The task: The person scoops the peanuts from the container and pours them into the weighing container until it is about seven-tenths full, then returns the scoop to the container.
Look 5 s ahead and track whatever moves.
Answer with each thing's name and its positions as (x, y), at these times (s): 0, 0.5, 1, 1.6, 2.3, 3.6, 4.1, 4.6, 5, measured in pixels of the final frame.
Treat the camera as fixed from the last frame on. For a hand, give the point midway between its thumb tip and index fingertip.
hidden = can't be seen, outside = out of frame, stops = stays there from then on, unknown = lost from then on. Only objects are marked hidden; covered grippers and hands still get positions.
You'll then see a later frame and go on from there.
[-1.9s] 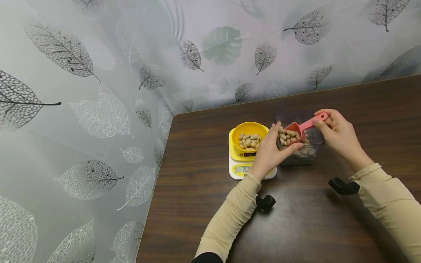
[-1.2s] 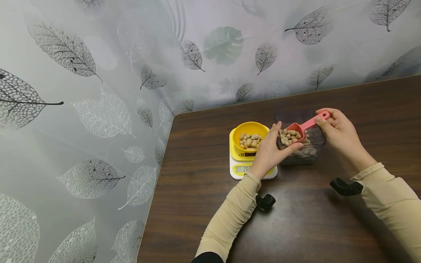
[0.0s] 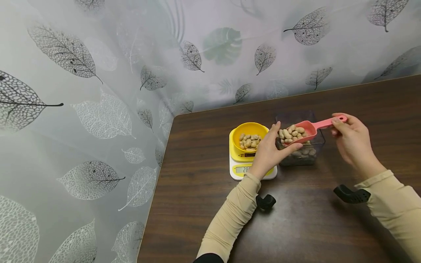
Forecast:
pink plastic scoop: (311, 129) (313, 129) (316, 129) (317, 128) (317, 128) (314, 116) (301, 110) (283, 114) (274, 119)
right hand: (334, 117) (336, 120) (340, 121) (341, 120) (342, 119) (341, 107) (328, 102) (307, 105) (297, 109)

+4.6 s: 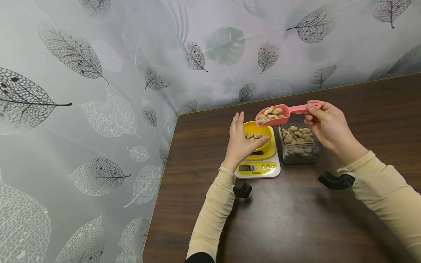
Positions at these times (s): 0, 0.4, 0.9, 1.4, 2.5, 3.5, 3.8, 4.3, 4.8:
pink plastic scoop: (285, 113) (276, 117) (272, 120) (270, 123) (270, 123) (309, 103) (319, 108) (312, 118) (312, 123)
left hand: (257, 124) (251, 131) (251, 136) (251, 136) (251, 137) (282, 123) unknown
right hand: (309, 104) (299, 108) (292, 110) (287, 111) (286, 110) (337, 87) (343, 89) (321, 96) (309, 105)

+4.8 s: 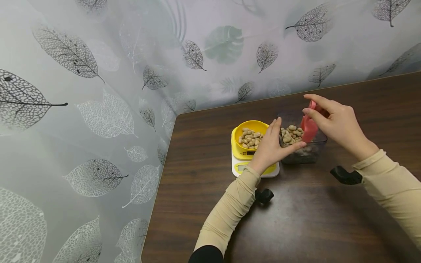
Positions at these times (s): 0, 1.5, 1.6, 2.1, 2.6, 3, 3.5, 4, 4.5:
pink plastic scoop: (310, 123) (306, 128) (306, 128) (304, 129) (307, 127) (314, 126) (315, 125) (315, 115) (291, 111)
right hand: (307, 104) (318, 113) (317, 113) (318, 115) (328, 112) (341, 113) (341, 113) (341, 103) (318, 99)

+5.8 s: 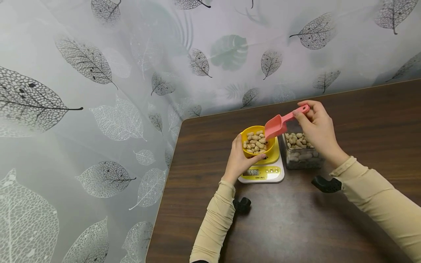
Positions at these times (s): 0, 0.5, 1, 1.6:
pink plastic scoop: (282, 122) (286, 116) (314, 115) (309, 127)
left hand: (254, 143) (258, 132) (286, 129) (296, 135)
right hand: (299, 108) (307, 100) (345, 96) (335, 109)

